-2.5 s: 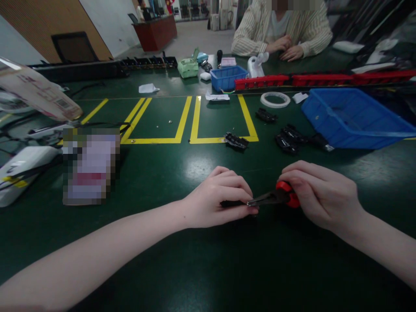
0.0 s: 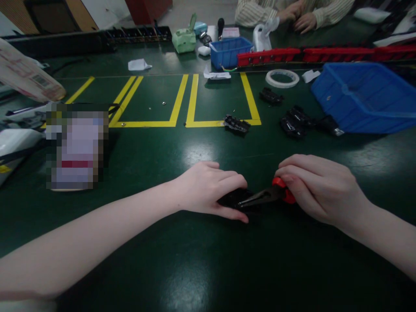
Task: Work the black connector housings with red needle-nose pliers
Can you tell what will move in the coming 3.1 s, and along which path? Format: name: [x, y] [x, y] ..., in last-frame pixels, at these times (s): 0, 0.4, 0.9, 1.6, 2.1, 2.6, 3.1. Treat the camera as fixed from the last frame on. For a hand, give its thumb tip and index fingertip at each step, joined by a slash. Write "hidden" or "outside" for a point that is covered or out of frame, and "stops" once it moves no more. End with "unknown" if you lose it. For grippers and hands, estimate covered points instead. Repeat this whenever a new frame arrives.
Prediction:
red-handled needle-nose pliers: [282, 190] [284, 191] [282, 193] [288, 192] [288, 190] [291, 185] [299, 179]
left hand: [247, 225]/[240, 192] [254, 233]/[240, 191] [256, 233]/[239, 195] [256, 225]/[241, 191] [249, 216]/[248, 183] [255, 198]/[254, 200] [244, 226]/[253, 184]
right hand: [284, 176]/[278, 185] [289, 178]/[280, 184] [285, 176]/[276, 185] [291, 175]/[282, 182] [293, 171]/[282, 183] [298, 170]/[286, 178] [298, 165]/[297, 166]

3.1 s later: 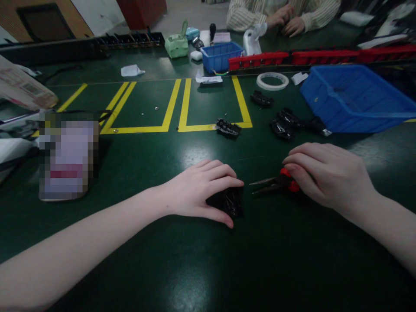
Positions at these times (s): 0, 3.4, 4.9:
red-handled needle-nose pliers: [288, 180] [318, 201] [291, 192]
left hand: [235, 230]/[244, 187] [255, 224]/[248, 211] [240, 212]/[239, 185]
right hand: [286, 167]/[287, 168] [321, 213]/[327, 165] [294, 200]/[290, 176]

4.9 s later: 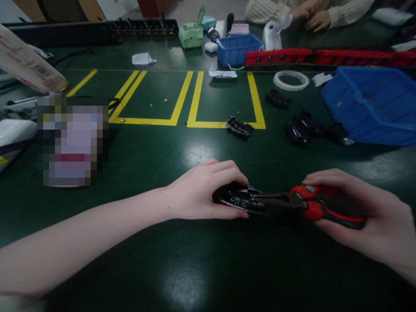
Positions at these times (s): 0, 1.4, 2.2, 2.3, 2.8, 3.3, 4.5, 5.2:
black connector housing: [239, 198] [237, 197] [244, 203] [244, 200] [248, 197] [245, 197] [246, 193] [244, 198]
left hand: [248, 219]/[249, 190] [247, 217]/[247, 187] [249, 213]/[262, 199] [248, 210]/[265, 198] [248, 207]/[264, 194] [247, 208]/[259, 194] [249, 210]/[273, 181] [249, 215]/[271, 183]
right hand: [308, 212]/[305, 185] [307, 213]/[304, 188] [308, 214]/[310, 187] [310, 213]/[310, 186] [309, 212]/[312, 186] [305, 211]/[300, 185] [319, 221]/[317, 191] [314, 219]/[318, 189]

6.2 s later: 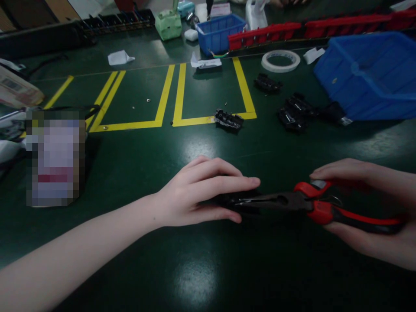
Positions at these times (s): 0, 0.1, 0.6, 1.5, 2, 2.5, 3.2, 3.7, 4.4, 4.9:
red-handled needle-nose pliers: [311, 203] [313, 202] [314, 204] [309, 203] [292, 201] [302, 181] [294, 172] [287, 177] [306, 160] [306, 160]
black connector housing: [234, 202] [235, 203] [234, 198] [230, 194] [230, 198] [227, 185] [228, 178] [225, 176] stops
left hand: [243, 221]/[258, 187] [242, 218]/[258, 192] [243, 220]/[260, 203] [242, 219]/[253, 203] [237, 221]/[247, 198] [232, 193]/[242, 185] [225, 185]/[232, 185] [227, 183]/[234, 182] [228, 190]/[242, 164] [229, 189]/[243, 165]
right hand: [321, 220]/[315, 182] [320, 219]/[315, 180] [321, 217]/[314, 179] [314, 217]/[307, 182] [297, 217]/[293, 186] [311, 192]/[306, 161] [295, 185]/[292, 158] [286, 189]/[285, 163] [253, 185]/[242, 178] [240, 186]/[239, 185]

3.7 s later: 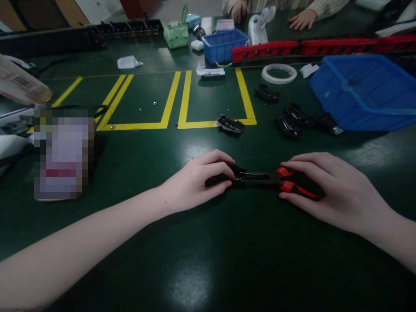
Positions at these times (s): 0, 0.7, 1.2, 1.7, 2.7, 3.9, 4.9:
red-handled needle-nose pliers: [283, 179] [301, 164] stops
left hand: [228, 183]/[235, 182] [230, 189]/[243, 166] [230, 189]/[244, 166] [233, 199]/[244, 170] [234, 199]/[235, 179] [236, 200]/[234, 179] [234, 196]/[241, 170]
right hand: [283, 191]/[283, 167] [253, 186]/[242, 179] [241, 186]/[239, 186] [245, 192]/[241, 196] [249, 183]/[244, 188] [245, 184]/[243, 188] [300, 177]/[293, 148]

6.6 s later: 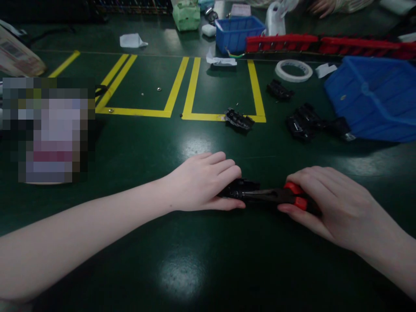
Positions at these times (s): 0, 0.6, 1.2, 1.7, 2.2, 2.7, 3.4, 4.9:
red-handled needle-nose pliers: [296, 196] [296, 194] [328, 209] hidden [337, 226] [372, 199] [280, 188] [296, 200]
left hand: [246, 207]/[232, 183] [242, 204]/[238, 182] [258, 222]/[262, 171] unknown
right hand: [281, 205]/[286, 191] [284, 201]/[290, 184] [304, 205]/[331, 184] unknown

